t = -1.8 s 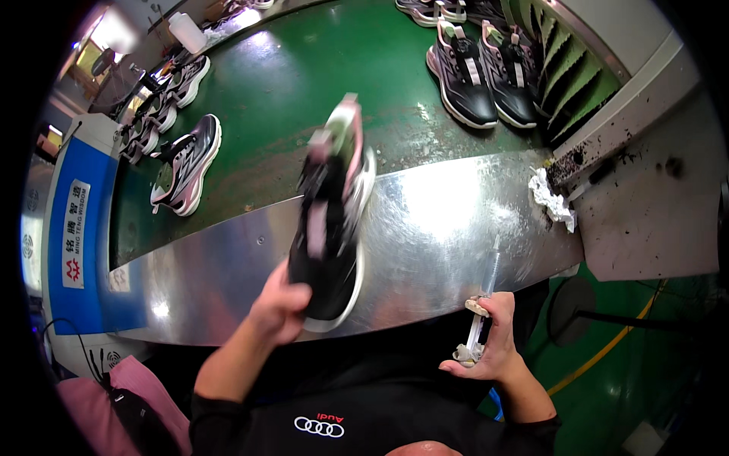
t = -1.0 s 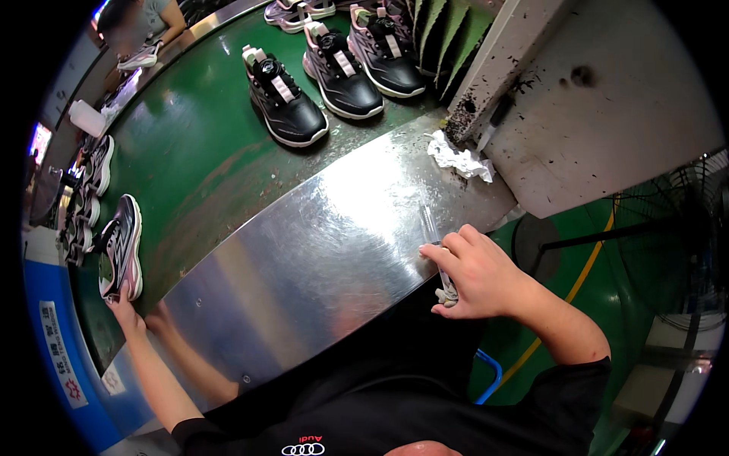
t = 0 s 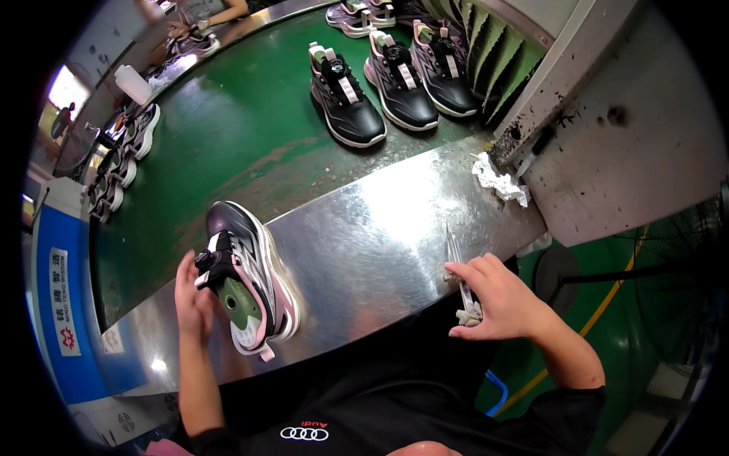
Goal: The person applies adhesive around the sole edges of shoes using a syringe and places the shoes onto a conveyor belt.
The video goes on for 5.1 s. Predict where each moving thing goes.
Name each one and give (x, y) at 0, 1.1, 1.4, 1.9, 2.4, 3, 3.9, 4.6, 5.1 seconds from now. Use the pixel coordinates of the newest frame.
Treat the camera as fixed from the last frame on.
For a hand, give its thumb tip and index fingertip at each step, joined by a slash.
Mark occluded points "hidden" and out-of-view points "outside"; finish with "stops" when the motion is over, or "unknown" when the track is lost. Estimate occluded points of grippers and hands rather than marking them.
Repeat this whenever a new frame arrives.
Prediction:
clear adhesive syringe: (461, 279) (345, 334) (307, 339) (311, 332) (346, 318) (360, 317) (386, 348) (385, 341) (363, 344)
black and pink sneaker: (248, 277) (131, 353) (120, 360) (122, 354) (114, 318) (177, 279) (247, 276) (259, 302) (254, 316)
left hand: (198, 275)/(197, 252) (247, 313)/(221, 250) (255, 327)/(222, 265) (253, 323)/(222, 260) (226, 308)/(207, 244) (201, 277)/(215, 224) (191, 238)/(218, 218) (178, 266)/(202, 256) (181, 332)/(192, 321)
right hand: (457, 327)/(453, 266) (538, 413)/(336, 320) (496, 433)/(300, 325) (495, 421)/(307, 324) (498, 383)/(343, 307) (478, 379)/(357, 309) (478, 403)/(385, 344) (463, 393)/(378, 338) (413, 409)/(351, 337)

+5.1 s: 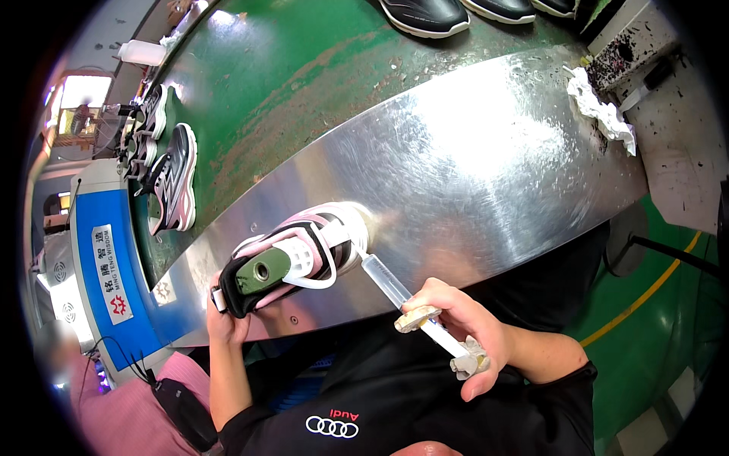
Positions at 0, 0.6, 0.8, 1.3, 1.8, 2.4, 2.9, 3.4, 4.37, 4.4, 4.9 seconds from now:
clear adhesive syringe: (418, 313) (415, 326) (418, 338) (460, 415) (512, 433) (488, 400) (478, 380) (479, 378) (515, 210) (516, 212) (465, 211)
black and pink sneaker: (296, 256) (311, 280) (314, 280) (313, 282) (344, 258) (341, 243) (328, 235) (309, 238) (338, 3) stops
black and pink sneaker: (172, 179) (172, 179) (172, 179) (172, 179) (172, 179) (172, 179) (172, 179) (172, 179) (172, 179) (172, 179) (168, 202)
left hand: (218, 280)/(229, 266) (276, 355)/(286, 311) (306, 368)/(322, 315) (352, 362)/(381, 309) (411, 312)/(438, 276) (423, 287)/(443, 252) (415, 286)/(451, 249) (404, 294)/(444, 257) (295, 117)/(309, 101) (261, 144)/(272, 124) (218, 203)/(208, 188)
right hand: (460, 404)/(404, 302) (450, 424)/(404, 319) (452, 438)/(405, 329) outside/(449, 406) outside/(497, 442) outside/(465, 423) (437, 431)/(451, 405) (444, 430)/(469, 419) (471, 261)/(513, 187) (469, 263)/(510, 187) (426, 282)/(460, 202)

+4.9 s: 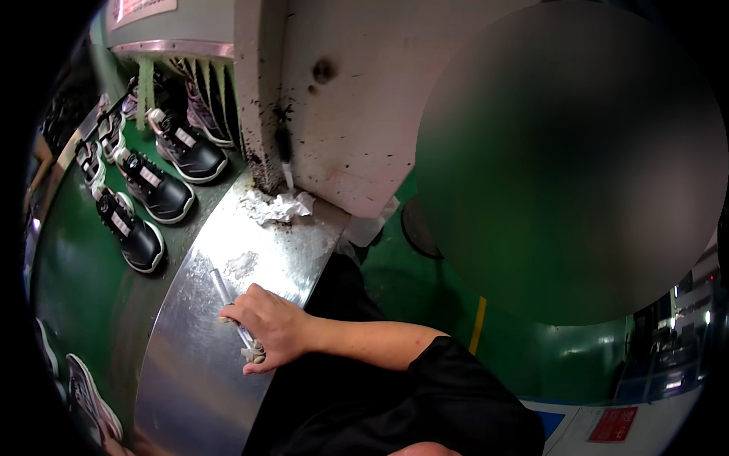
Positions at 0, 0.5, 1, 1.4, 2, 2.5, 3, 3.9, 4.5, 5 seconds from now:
clear adhesive syringe: (233, 313) (242, 321) (278, 302) (261, 335) (174, 444) (165, 437) (183, 417) (245, 409) (270, 418) (279, 411)
black and pink sneaker: (91, 405) (130, 409) (162, 402) (120, 439) hidden hidden hidden (134, 423) (147, 415) (163, 412)
left hand: (123, 395)/(110, 387) (163, 428)/(118, 416) (113, 380)/(118, 376) (117, 399)/(103, 368) (171, 442)/(128, 403) (176, 445)/(130, 407) (156, 439)/(120, 393) (119, 409)/(116, 375) (113, 402)/(115, 372) (113, 398)/(120, 374)
right hand: (249, 366)/(224, 310) (248, 367)/(227, 309) (294, 352)/(272, 284) (324, 389)/(259, 312) outside/(155, 443) outside/(149, 430) (251, 447)/(171, 406) (328, 421)/(240, 404) (355, 433)/(265, 417) (362, 423)/(277, 410)

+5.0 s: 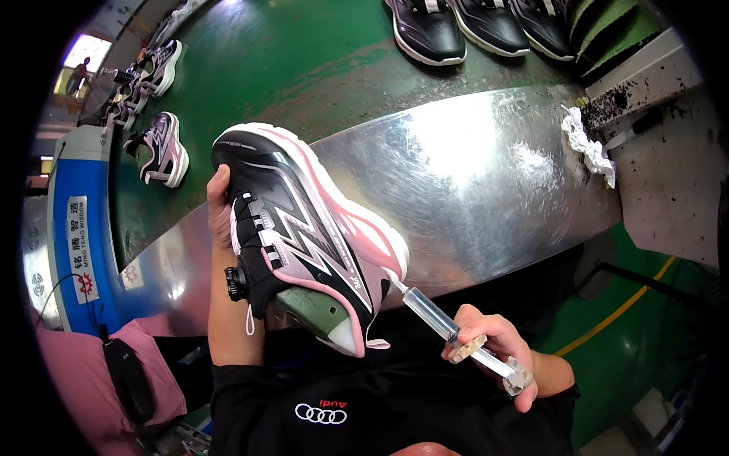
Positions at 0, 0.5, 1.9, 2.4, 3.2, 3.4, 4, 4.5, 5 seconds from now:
clear adhesive syringe: (458, 336) (449, 324) (457, 385) (521, 415) (501, 392) (490, 385) (485, 373) (516, 384) (513, 222)
black and pink sneaker: (305, 234) (290, 255) (338, 271) (372, 264) (391, 236) (386, 227) (384, 223) (378, 228) (337, 247)
left hand: (220, 162)/(259, 142) (197, 225)/(221, 210) (337, 366)/(371, 308) (411, 334)/(442, 300) (450, 290)/(469, 259) (449, 286)/(477, 255) (450, 282)/(479, 252) (453, 291)/(475, 263) (320, 333)/(337, 263)
right hand: (529, 414)/(455, 333) (504, 406)/(441, 317) outside/(446, 374) outside/(511, 421) outside/(486, 412) (449, 443)/(477, 399) (443, 422)/(472, 389) (452, 426)/(499, 408) (476, 270)/(518, 211)

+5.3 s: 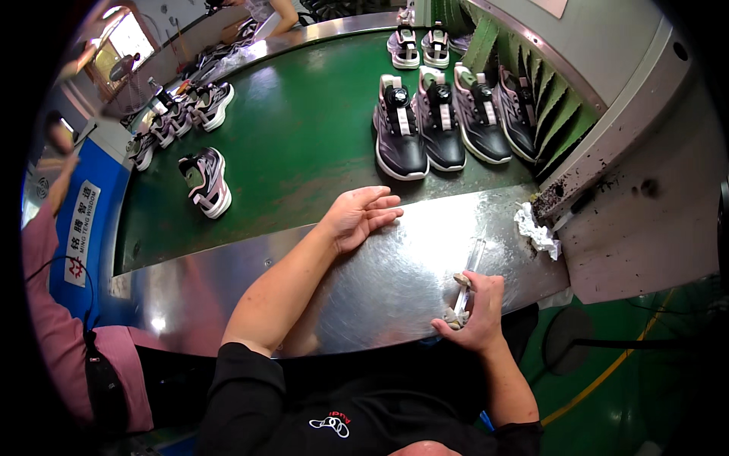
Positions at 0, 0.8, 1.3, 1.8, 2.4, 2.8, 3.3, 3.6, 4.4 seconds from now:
clear adhesive syringe: (466, 288) (459, 283) (477, 292) (491, 307) (442, 320) (389, 333) (383, 330) (397, 328) (404, 339)
black and pink sneaker: (206, 182) (208, 188) (291, 256) (307, 253) (309, 299) (299, 315) (296, 313) (296, 299) (302, 276)
left hand: (370, 189)/(380, 189) (196, 196)/(203, 200) (296, 323)/(303, 329) (283, 199)/(282, 205) (290, 282)/(297, 223) (303, 315)/(300, 244) (302, 315)/(296, 244) (286, 298)/(288, 231) (256, 242)/(296, 217)
right hand: (435, 319)/(466, 274) (428, 319)/(460, 275) (452, 334)/(478, 279) (486, 346)/(497, 286) (555, 402)/(449, 295) (535, 414)/(392, 319) (519, 413)/(391, 322) (514, 409)/(404, 323) (486, 409)/(401, 335)

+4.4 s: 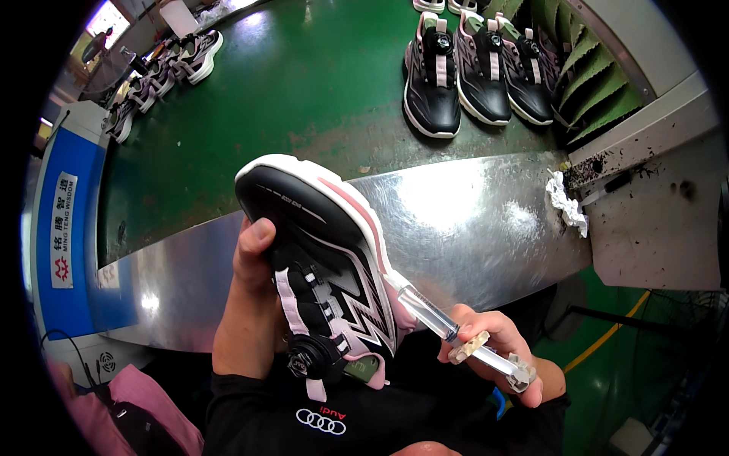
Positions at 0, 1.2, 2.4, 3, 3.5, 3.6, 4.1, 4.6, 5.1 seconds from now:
clear adhesive syringe: (458, 335) (454, 359) (431, 363) (472, 411) (518, 418) (513, 414) (485, 401) (469, 391) (468, 387)
black and pink sneaker: (327, 264) (314, 268) (334, 313) (365, 304) (414, 290) (418, 283) (420, 270) (417, 267) (410, 264)
left hand: (259, 223)/(309, 181) (240, 196)/(269, 189) (283, 390)/(297, 341) (347, 386)/(381, 342) (431, 344)/(454, 323) (437, 336)/(455, 316) (454, 320)/(466, 296) (455, 318)/(475, 293) (453, 316)/(472, 290)
right hand: (544, 408)/(456, 332) (512, 417)/(450, 358) (454, 441)/(425, 359) outside/(466, 409) outside/(514, 428) outside/(510, 428) outside/(476, 410) (433, 431)/(455, 400) (430, 429)/(453, 397)

